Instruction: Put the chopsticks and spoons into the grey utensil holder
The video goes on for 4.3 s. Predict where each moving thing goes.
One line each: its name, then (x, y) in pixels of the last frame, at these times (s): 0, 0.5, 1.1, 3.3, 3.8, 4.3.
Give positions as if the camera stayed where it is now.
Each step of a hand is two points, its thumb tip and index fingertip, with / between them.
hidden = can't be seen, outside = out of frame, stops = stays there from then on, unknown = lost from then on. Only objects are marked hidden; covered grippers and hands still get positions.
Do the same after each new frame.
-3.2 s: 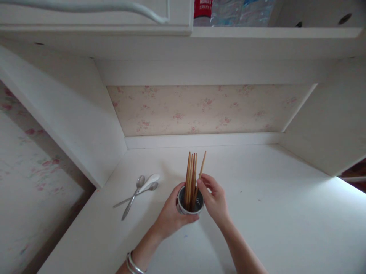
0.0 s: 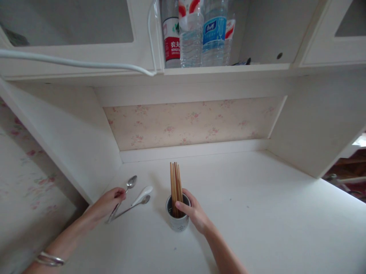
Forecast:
metal spoon: (122, 196) (158, 186) (172, 198) stops
slender metal spoon: (132, 208) (132, 208) (132, 208) (122, 214) (119, 208) (148, 201)
left hand: (129, 196)/(128, 195) (159, 183)/(159, 183) (174, 201)/(173, 191) (179, 227)/(177, 203) (179, 229)/(179, 202) unknown
right hand: (177, 202)/(175, 192) (177, 201)/(175, 192) (179, 198)/(175, 192) (137, 210)/(135, 210) (127, 202)/(123, 204) (152, 197)/(148, 202)

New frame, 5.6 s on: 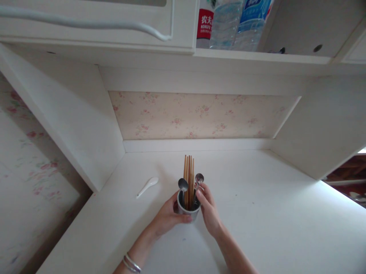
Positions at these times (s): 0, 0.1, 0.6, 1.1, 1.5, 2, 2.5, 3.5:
grey perforated utensil holder: (188, 205) (188, 206) (198, 215) (205, 219) (207, 218) (205, 219) (210, 220) (192, 206)
white ceramic spoon: (148, 185) (148, 185) (148, 185) (150, 183) (156, 172) (189, 185) (192, 194) (194, 197)
left hand: (193, 222)/(192, 193) (193, 221)/(192, 194) (169, 191)/(168, 185) (149, 186)/(149, 186) (157, 171)/(155, 175) (188, 180)/(185, 182) (192, 192)/(187, 191) (174, 196)/(168, 208)
right hand: (197, 192)/(195, 185) (195, 195)/(193, 185) (192, 204)/(191, 187) (193, 203)/(190, 187) (193, 203)/(190, 187) (193, 205)/(190, 187) (195, 206)/(190, 190) (183, 209)/(189, 191)

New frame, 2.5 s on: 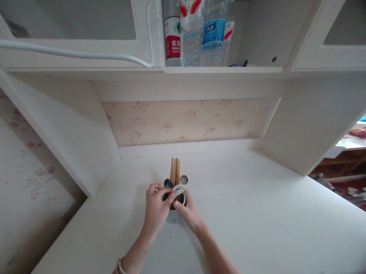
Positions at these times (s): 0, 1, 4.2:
grey perforated utensil holder: (175, 208) (174, 202) (220, 171)
white ceramic spoon: (176, 192) (225, 165) (225, 165)
left hand: (175, 190)/(172, 190) (162, 196)/(156, 207) (162, 198)/(158, 209)
right hand: (175, 202)/(174, 189) (168, 207)/(175, 190) (159, 193)/(157, 199)

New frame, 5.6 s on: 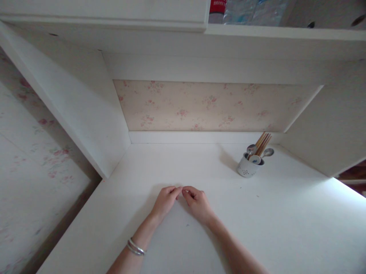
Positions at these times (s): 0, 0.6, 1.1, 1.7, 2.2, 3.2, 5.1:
grey perforated utensil holder: (248, 166) (248, 166) (248, 166) (248, 166) (248, 166) (248, 166) (236, 166)
right hand: (184, 191)/(178, 192) (184, 192)/(178, 194) (184, 191)/(179, 193) (184, 191)/(178, 194) (184, 192)/(178, 194) (184, 192)/(178, 196) (228, 164)/(237, 163)

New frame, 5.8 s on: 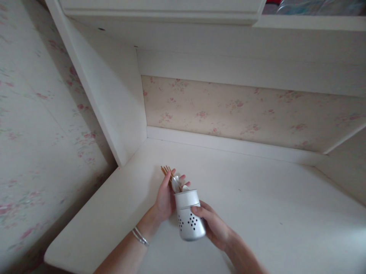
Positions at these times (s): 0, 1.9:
grey perforated utensil holder: (190, 215) (213, 226)
bunch of wooden chopsticks: (170, 178) (162, 159)
white ceramic spoon: (185, 188) (166, 158)
left hand: (171, 171)/(177, 170) (166, 155)/(162, 152)
right hand: (192, 208)/(185, 204) (201, 221)/(182, 216)

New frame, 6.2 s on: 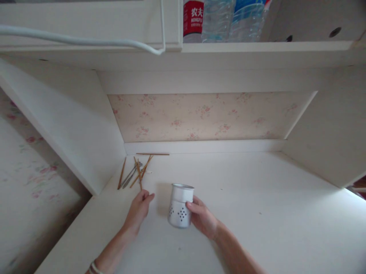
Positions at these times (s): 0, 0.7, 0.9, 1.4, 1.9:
grey perforated utensil holder: (181, 205) (168, 160) stops
left hand: (157, 197)/(150, 204) (165, 205)/(154, 209) stops
right hand: (188, 204)/(179, 196) (165, 166)/(171, 158) unknown

